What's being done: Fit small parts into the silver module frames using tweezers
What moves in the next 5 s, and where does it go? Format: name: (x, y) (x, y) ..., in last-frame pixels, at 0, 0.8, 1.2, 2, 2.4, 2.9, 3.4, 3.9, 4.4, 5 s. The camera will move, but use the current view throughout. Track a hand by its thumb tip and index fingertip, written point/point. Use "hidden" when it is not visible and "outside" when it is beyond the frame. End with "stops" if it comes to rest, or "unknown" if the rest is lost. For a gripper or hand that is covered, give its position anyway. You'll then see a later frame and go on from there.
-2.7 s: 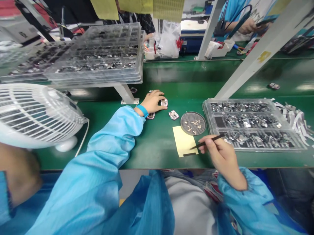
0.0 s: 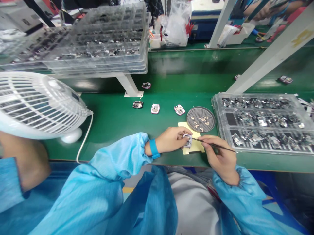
black tweezers: (214, 145) (216, 145) (218, 145) (266, 149) (241, 133) (202, 140) (215, 140) (202, 140) (204, 138) (207, 136)
silver module frame: (187, 140) (188, 140) (188, 141) (190, 146) (185, 143) (187, 154) (187, 142) (190, 139) (190, 139) (188, 137)
small circuit board: hidden hidden hidden hidden (248, 138) (225, 139) (201, 140) (192, 140) (191, 139) (188, 137)
left hand: (190, 139)/(192, 136) (192, 139)/(194, 134) (192, 136)/(195, 134) (194, 148)/(196, 135) (193, 144)/(192, 141) (198, 150)/(193, 153) (190, 132)/(195, 138) (191, 140)/(195, 134) (192, 144)/(197, 133) (195, 145)/(193, 132)
right hand: (204, 145)/(204, 142) (207, 146)/(209, 143) (207, 147)/(209, 143) (252, 145)/(249, 142) (234, 140)/(241, 136) (193, 140)/(190, 138) (202, 143)/(203, 149) (194, 143)/(197, 152) (194, 141)/(198, 151) (192, 139)/(197, 138)

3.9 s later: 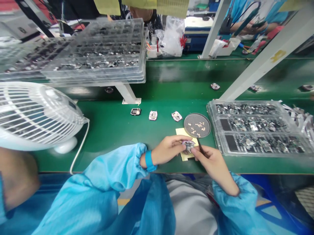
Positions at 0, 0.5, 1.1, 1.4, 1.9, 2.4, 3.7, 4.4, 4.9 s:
black tweezers: (200, 146) (201, 144) (204, 142) (198, 141) (201, 141) (199, 140) (198, 143) (196, 146) (195, 127)
silver module frame: (188, 146) (190, 146) (192, 145) (200, 146) (211, 150) (206, 149) (189, 141) (190, 145) (187, 138)
small circuit board: (190, 146) (191, 146) (192, 145) (200, 146) hidden hidden (190, 142) (190, 145) (188, 138)
left hand: (189, 146)/(193, 140) (190, 150)/(194, 139) (193, 152)/(191, 138) (192, 150)/(193, 139) (189, 150)/(190, 141) (190, 148)/(190, 141) (183, 143)/(190, 138) (182, 147)/(191, 142) (179, 139)/(186, 135)
right hand: (192, 149)/(195, 158) (193, 147)/(197, 157) (190, 145)/(195, 145) (186, 146)/(187, 142) (188, 148)/(190, 144) (188, 145)/(190, 146) (192, 145)/(191, 142) (189, 146)/(187, 144) (197, 129)/(192, 128)

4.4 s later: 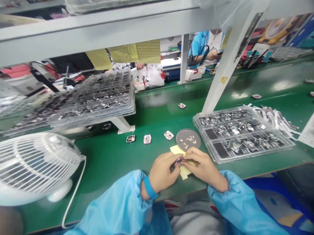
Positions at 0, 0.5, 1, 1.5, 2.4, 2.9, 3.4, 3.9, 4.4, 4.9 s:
black tweezers: (190, 161) (186, 143) (186, 141) (200, 164) (198, 158) (201, 164) (198, 162) (209, 166) (206, 167) (208, 164)
silver module frame: (179, 161) (176, 156) (175, 155) (160, 116) (152, 118) stops
silver module frame: (182, 106) (182, 106) (182, 106) (182, 106) (176, 144) (175, 163) (179, 165) stops
small circuit board: (179, 161) (177, 156) (176, 155) (160, 116) (152, 118) stops
left hand: (178, 165)/(185, 158) (174, 158)/(180, 152) (173, 156)/(179, 150) (160, 117)/(159, 113) (182, 151)/(178, 138) (182, 159)/(178, 156) (182, 163)/(181, 159) (181, 164)/(182, 160) (181, 164)/(182, 159) (182, 161)/(182, 158)
right hand: (184, 163)/(182, 161) (188, 144)/(184, 144) (185, 141)/(184, 143) (194, 164)/(194, 168) (194, 161)/(194, 164) (196, 168)/(195, 169) (191, 169)/(190, 167) (196, 168)/(196, 164) stops

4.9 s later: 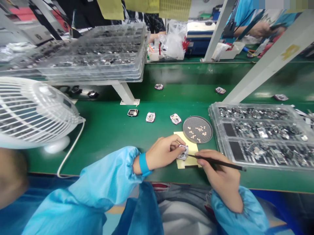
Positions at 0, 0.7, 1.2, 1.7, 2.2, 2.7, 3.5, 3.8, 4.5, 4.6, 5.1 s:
black tweezers: (217, 162) (217, 164) (273, 149) (270, 145) (277, 156) (202, 153) (205, 149) stops
silver module frame: (183, 152) (182, 149) (181, 149) (182, 153) (184, 152) (182, 146) (187, 148) (188, 148) (190, 150) stops
small circuit board: hidden hidden hidden hidden (262, 149) (187, 151) (187, 148) (187, 148) (189, 149) stops
left hand: (185, 149)/(185, 147) (185, 144)/(184, 142) (188, 150)/(184, 143) (187, 143)/(187, 148) (186, 151)/(188, 145) (185, 138)/(185, 140) (188, 156)/(191, 140) (189, 155)/(192, 141) (191, 158)/(192, 143) (191, 158)/(192, 143) (193, 159)/(195, 144)
right hand: (199, 160)/(200, 156) (199, 166)/(199, 166) (256, 151)/(263, 144) (254, 149)/(263, 141) (254, 150)/(266, 150) (189, 154)/(188, 156) (192, 150)/(193, 158) (191, 150)/(196, 155) (188, 155)/(195, 145) (188, 154)/(194, 145) (190, 153)/(195, 145)

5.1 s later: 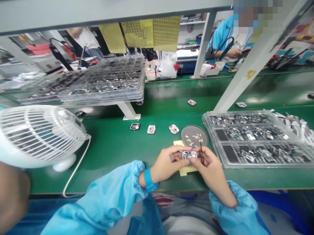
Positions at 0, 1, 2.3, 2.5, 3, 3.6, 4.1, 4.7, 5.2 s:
black tweezers: (202, 154) (203, 152) (210, 168) (222, 168) (200, 152) (196, 151) (197, 152) (197, 158) (200, 140)
silver module frame: (189, 155) (187, 154) (183, 153) (183, 154) (185, 154) (184, 153) stops
small circuit board: (189, 155) (188, 154) (184, 153) stops
left hand: (192, 163)/(193, 150) (191, 159)/(190, 147) (188, 155)/(189, 147) (187, 155)/(189, 147) (189, 161)/(190, 149) (186, 158)/(190, 151) (185, 159)/(189, 153) (183, 158)/(189, 153) (183, 156)/(186, 150)
right hand: (190, 158)/(193, 152) (205, 151)/(203, 156) (199, 168)/(198, 167) (218, 166)/(211, 167) (187, 154)/(188, 149) (185, 155)/(186, 155) (185, 155)/(189, 159) (190, 158)/(188, 155) (197, 141)/(193, 137)

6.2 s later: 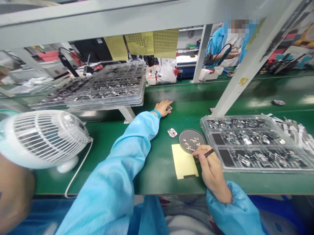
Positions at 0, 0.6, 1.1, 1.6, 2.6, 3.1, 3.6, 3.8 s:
black tweezers: (206, 155) (201, 166) (204, 167) (208, 167) (206, 167) (250, 147) (242, 133) (244, 139)
silver module frame: (169, 108) (145, 113) stops
silver module frame: (173, 130) (174, 158) (175, 161) (173, 159) (173, 159) (175, 157) (173, 165) (171, 165)
small circuit board: (169, 108) (145, 113) stops
left hand: (170, 112)/(172, 103) (186, 156)/(184, 153) (183, 161)/(184, 159) (181, 162)/(183, 158) (180, 161)/(185, 157) (181, 156)/(180, 154) (184, 160)/(180, 159) (182, 155)/(182, 158)
right hand: (202, 155)/(194, 155) (193, 171)/(193, 167) (197, 170)/(197, 169) (197, 168)/(197, 164) (197, 169)/(195, 166) (238, 146)/(230, 149) (231, 138)/(238, 140) (229, 141)/(234, 141)

